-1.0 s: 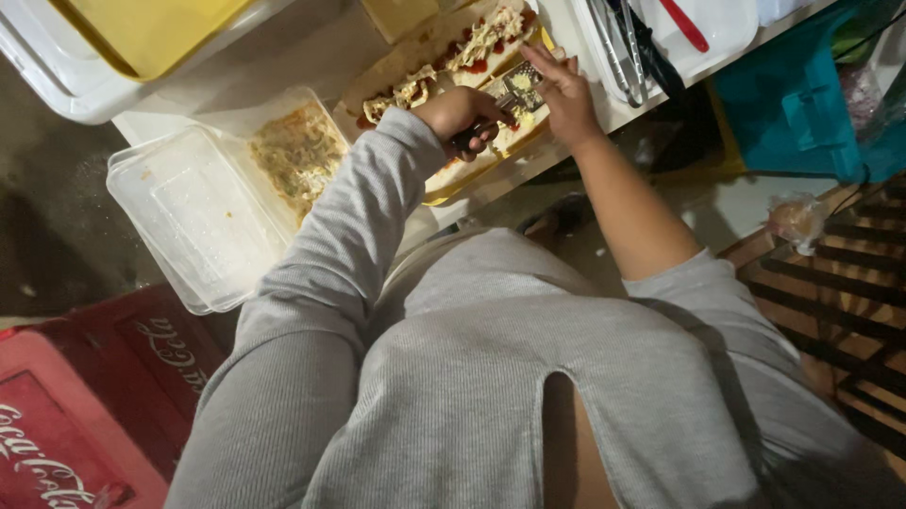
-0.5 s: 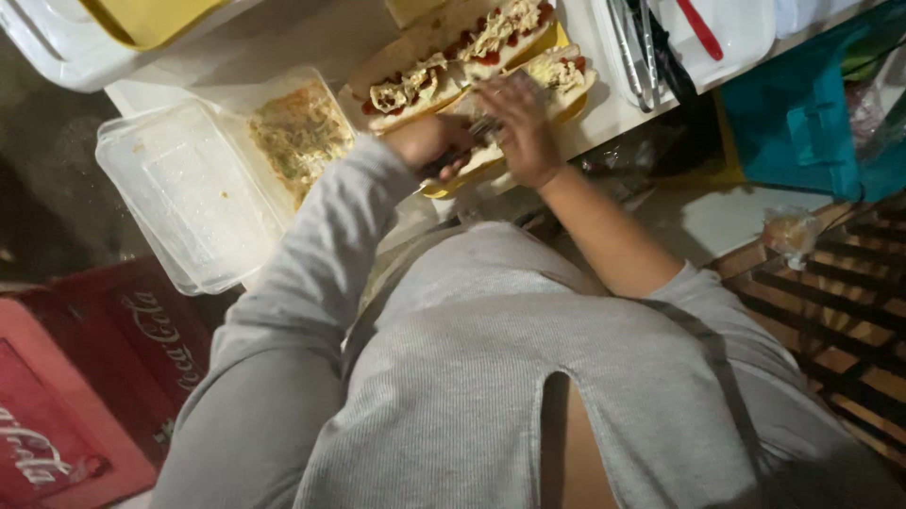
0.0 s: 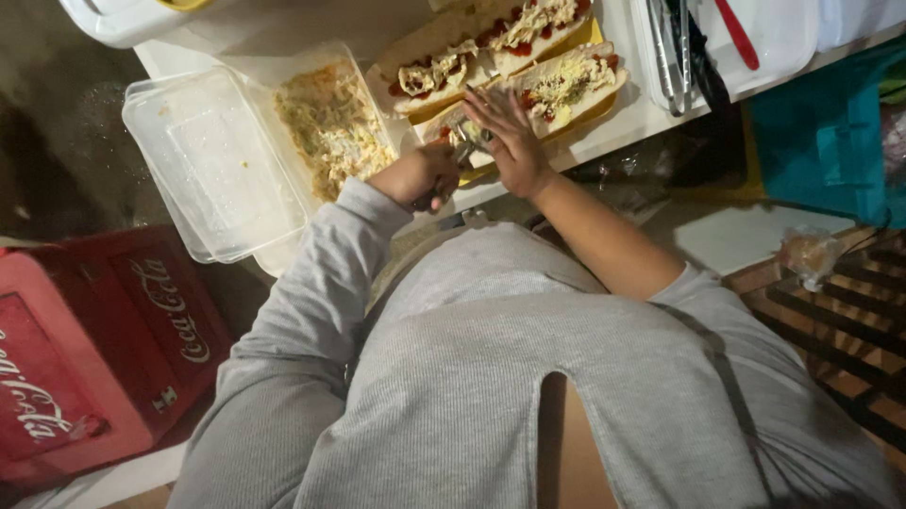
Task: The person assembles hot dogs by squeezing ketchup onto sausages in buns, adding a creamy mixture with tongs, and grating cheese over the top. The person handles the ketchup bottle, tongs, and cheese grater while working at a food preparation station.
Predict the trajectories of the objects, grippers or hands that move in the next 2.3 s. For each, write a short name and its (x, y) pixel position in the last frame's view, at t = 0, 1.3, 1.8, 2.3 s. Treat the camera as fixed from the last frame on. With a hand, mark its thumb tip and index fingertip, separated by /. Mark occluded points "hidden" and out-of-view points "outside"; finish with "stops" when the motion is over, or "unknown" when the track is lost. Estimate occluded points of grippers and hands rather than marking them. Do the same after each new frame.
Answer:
metal cheese grater with dark handle: (464, 144) (467, 137) (470, 124) (466, 122)
right hand: (485, 130)/(463, 101) (478, 133)/(462, 128) (504, 120)/(502, 71) (480, 127)/(468, 115)

